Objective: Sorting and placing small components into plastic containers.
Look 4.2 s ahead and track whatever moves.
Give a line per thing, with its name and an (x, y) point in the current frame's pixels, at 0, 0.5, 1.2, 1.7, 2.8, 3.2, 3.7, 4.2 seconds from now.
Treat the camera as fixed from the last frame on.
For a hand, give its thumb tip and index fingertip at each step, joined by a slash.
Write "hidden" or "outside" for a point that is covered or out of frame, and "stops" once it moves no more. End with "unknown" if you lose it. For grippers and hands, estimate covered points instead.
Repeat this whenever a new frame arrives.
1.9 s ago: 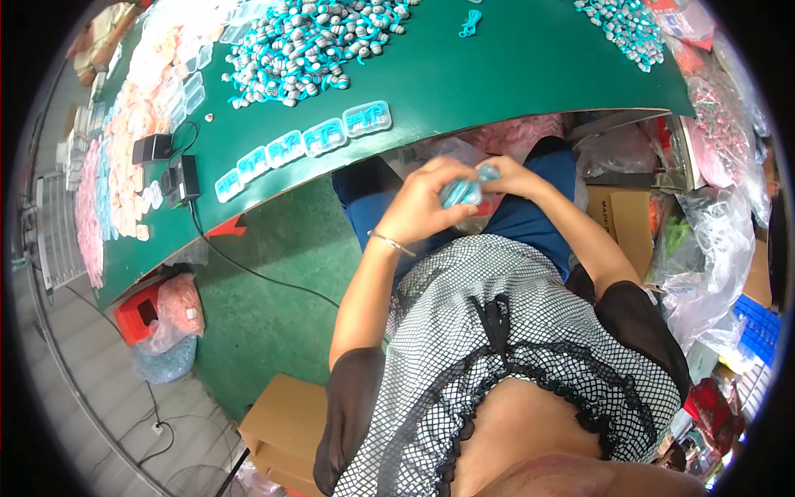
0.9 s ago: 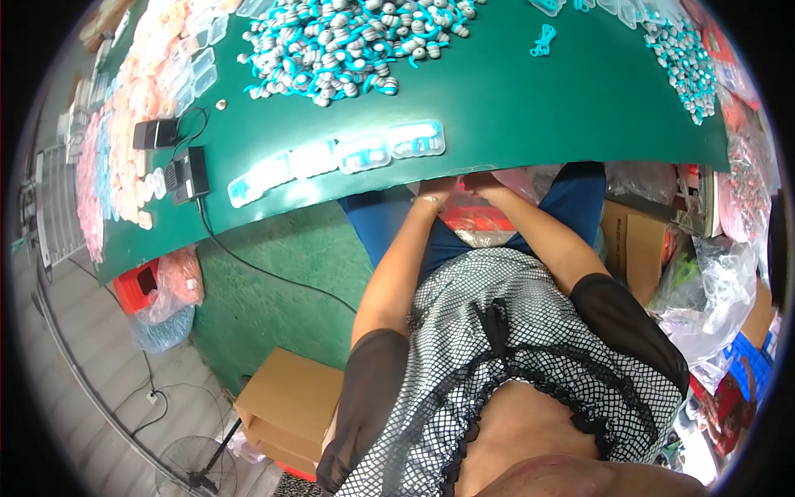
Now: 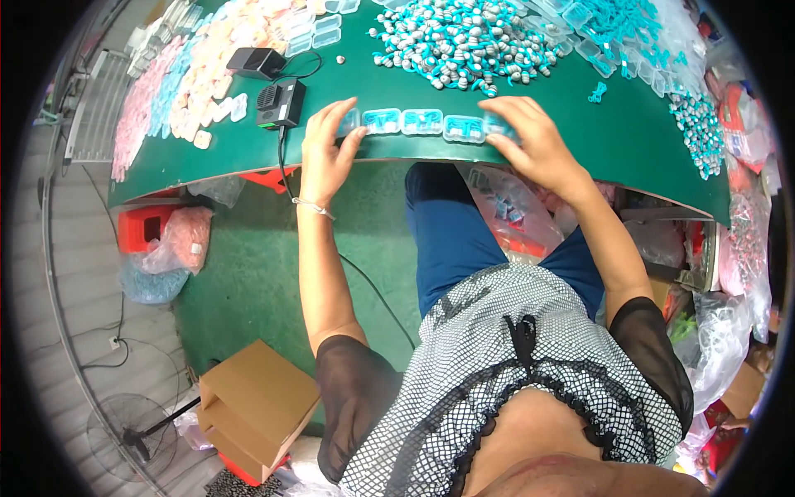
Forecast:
set of five cases with teal parts: (422, 122) (400, 118) (501, 204) hidden hidden hidden hidden hidden
clear hinged plastic case: hidden hidden hidden hidden (556, 4) (577, 33) (585, 97) (541, 109)
left hand: (367, 134)/(358, 101) (391, 128)/(378, 93) (497, 213)/(489, 196) (497, 213)/(492, 203) (547, 112)/(545, 99) (545, 94)/(547, 78) (560, 100)/(566, 88) (383, 38)/(373, 18)
right hand: (493, 136)/(487, 108) (421, 133)/(410, 99) (502, 226)/(506, 227) (503, 208)/(500, 202) (580, 36)/(567, 4) (577, 49)/(568, 21) (579, 108)/(569, 90) (561, 135)/(556, 96)

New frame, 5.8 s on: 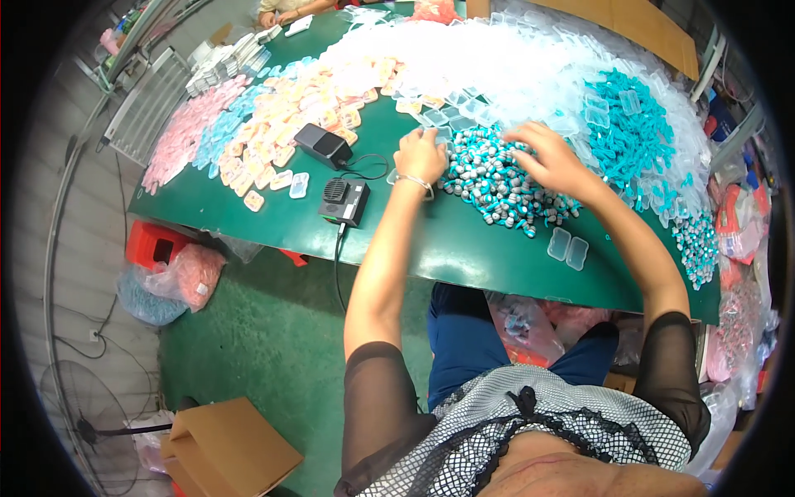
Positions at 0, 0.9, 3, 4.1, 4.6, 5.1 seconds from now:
left hand: (444, 149)/(434, 132) (474, 174)/(434, 132) (580, 200)/(590, 170) (572, 211)/(569, 185) (578, 197)/(579, 163) (574, 201)/(572, 167)
right hand: (521, 155)/(509, 137) (456, 152)/(434, 137) (391, 72)/(367, 60) (613, 177)/(598, 138) (375, 80)/(346, 72) (406, 66)/(390, 56)

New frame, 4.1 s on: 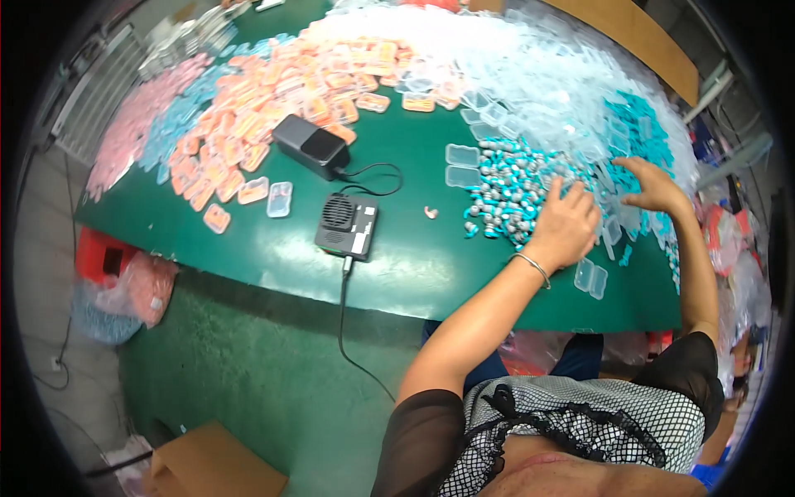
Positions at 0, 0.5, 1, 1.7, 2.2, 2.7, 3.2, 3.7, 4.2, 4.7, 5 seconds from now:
clear hinged plastic case: (590, 278) (590, 278) (590, 278) (590, 278) (589, 281) (586, 298) (592, 308) (608, 319) (626, 329) stops
clear hinged plastic case: hidden hidden hidden (632, 289) (644, 301) (643, 300) (626, 310) (623, 318) stops
clear hinged plastic case: hidden hidden hidden hidden hidden hidden hidden (662, 276) (666, 325) (668, 332) (649, 315)
clear hinged plastic case: hidden hidden hidden hidden (579, 230) (579, 230) (579, 230) (579, 230) (578, 253) (570, 249) (569, 248)
left hand: (591, 237)/(591, 210) (598, 223)/(601, 188) (597, 228)/(598, 193) (581, 223)/(592, 210) (569, 302)/(580, 283) (556, 288)/(549, 278) (547, 312)/(551, 303) (555, 307)/(560, 295) (564, 273)/(575, 252) (561, 276)/(568, 260) (555, 272)/(563, 257)
right hand: (626, 201)/(614, 160) (363, 67)/(328, 54) (411, 54)/(392, 39) (614, 292)/(617, 278) (577, 290)/(589, 267) (612, 287)/(617, 274) (593, 314)/(599, 304) (611, 251)/(617, 240) (615, 306)/(621, 303) (625, 296)/(628, 284) (617, 293)/(614, 287)

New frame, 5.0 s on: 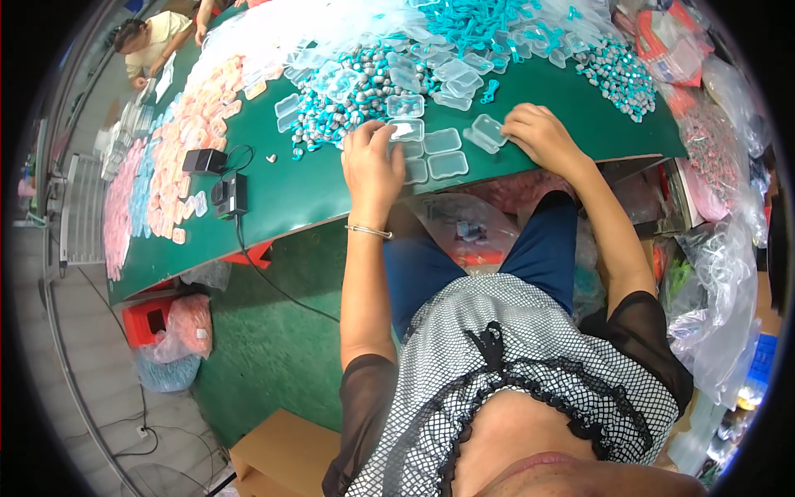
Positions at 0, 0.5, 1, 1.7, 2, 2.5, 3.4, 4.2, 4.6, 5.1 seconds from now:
clear hinged plastic case: (486, 133) (490, 140) (486, 151) stops
clear hinged plastic case: (405, 118) (408, 115) (480, 110) (515, 138) stops
clear hinged plastic case: hidden hidden hidden (462, 77) (462, 76) (533, 123) (514, 140) stops
clear hinged plastic case: hidden hidden hidden hidden hidden (528, 95) (536, 106) (560, 124) (542, 129) (528, 133)
clear hinged plastic case: hidden hidden hidden (456, 97) (456, 97) (456, 97) (456, 97) (456, 97) (455, 99) (549, 111)
left hand: (399, 146)/(394, 129) (396, 138)/(396, 134) (481, 152)/(482, 139) (484, 175)/(471, 142) (485, 177)/(470, 142) (513, 175)/(509, 145) (520, 177)/(519, 139) (500, 146)/(502, 121) (439, 115)/(443, 111) (520, 126)/(525, 125)
right hand: (516, 137)/(506, 132) (483, 168)/(492, 157) (500, 144)/(498, 118) (504, 108)/(494, 91) (487, 76)/(468, 61) (545, 105)/(538, 94) (565, 122)/(556, 107) (582, 137)/(585, 130) (553, 143)/(570, 144) (573, 125)/(570, 110)

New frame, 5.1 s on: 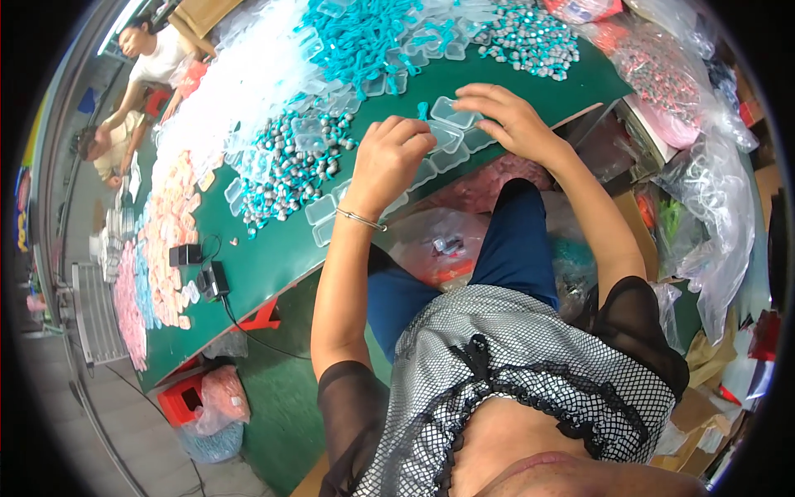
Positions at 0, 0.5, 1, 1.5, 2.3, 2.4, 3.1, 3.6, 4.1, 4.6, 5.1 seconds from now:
clear hinged plastic case: (323, 220) (323, 220) (323, 220) (303, 234) (278, 253) stops
clear hinged plastic case: (344, 195) (344, 195) (344, 195) (336, 220) (303, 238) (300, 240) stops
clear hinged plastic case: (395, 201) (395, 201) (395, 201) (395, 201) (395, 201) (334, 227) (323, 234) stops
clear hinged plastic case: (421, 171) (421, 171) (421, 171) (421, 171) (421, 171) (354, 210) (347, 212) stops
clear hinged plastic case: (447, 150) (447, 150) (447, 150) (447, 150) (447, 150) (419, 166) (375, 194) stops
clear hinged plastic case: (476, 135) (476, 135) (476, 135) (476, 135) (476, 135) (458, 136) (400, 170) stops
clear hinged plastic case: (452, 116) (501, 110) (486, 117) (476, 120) (455, 126) (450, 130) (426, 149) (434, 158) stops
clear hinged plastic case: hidden hidden hidden hidden hidden hidden hidden (255, 163) (273, 154) (442, 122) (466, 121)
clear hinged plastic case: hidden hidden hidden hidden hidden hidden (308, 137) (305, 140) (369, 121) (458, 104) (479, 113)
left hand: (424, 145)/(428, 142) (470, 167)/(460, 128) (464, 168)/(456, 138) (378, 228)/(345, 194) (336, 248)/(307, 233) (333, 249)/(303, 233) (337, 244)/(315, 225) (280, 173)/(272, 169) (285, 176)/(281, 174) (441, 153)/(440, 148) (463, 147)/(464, 148)
right hand: (482, 119)/(472, 106) (512, 133)/(509, 118) (493, 131)/(486, 114) (482, 132)/(475, 111) (454, 151)/(449, 125) (449, 156)/(444, 129) (420, 152)/(413, 121) (327, 144)/(308, 146) (344, 127)/(331, 129) (499, 112)/(492, 107) (515, 126)/(506, 122)

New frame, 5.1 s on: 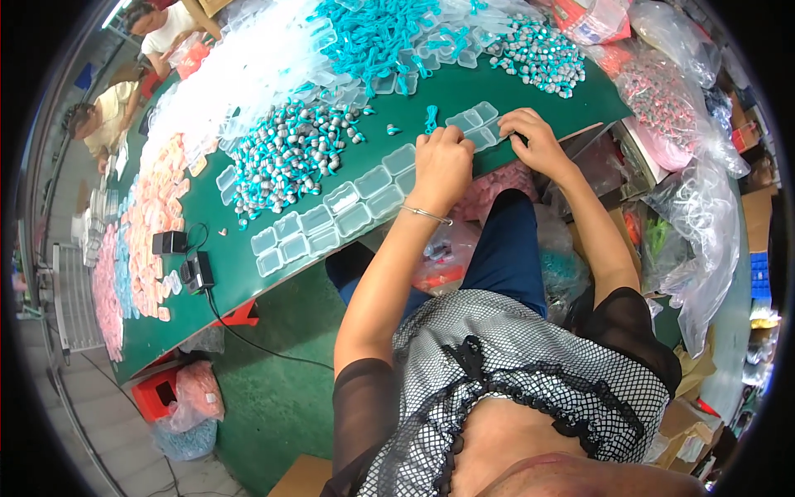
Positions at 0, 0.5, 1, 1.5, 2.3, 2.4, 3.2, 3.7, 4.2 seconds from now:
clear hinged plastic case: (489, 121) (472, 117) (472, 117) (472, 117) (472, 117) (472, 117) hidden hidden hidden
clear hinged plastic case: (227, 184) (227, 184) (236, 176) (221, 179) (224, 182) (225, 182) (502, 103) (508, 103) (513, 106)
left hand: (465, 154)/(465, 154) (464, 157)/(452, 140) (236, 182)/(226, 163) (218, 179)/(213, 175) (234, 173)/(231, 173) (237, 173)/(233, 172) (504, 122)/(504, 110) (514, 128)/(510, 123) (520, 137)/(513, 114)
right hand: (516, 137)/(507, 132) (521, 133)/(513, 125) (525, 123)/(514, 109) (316, 95)/(307, 88) (289, 87)/(283, 81) (291, 85)/(286, 80) (548, 111)/(541, 106) (548, 120)/(542, 114) (545, 109)/(540, 103)

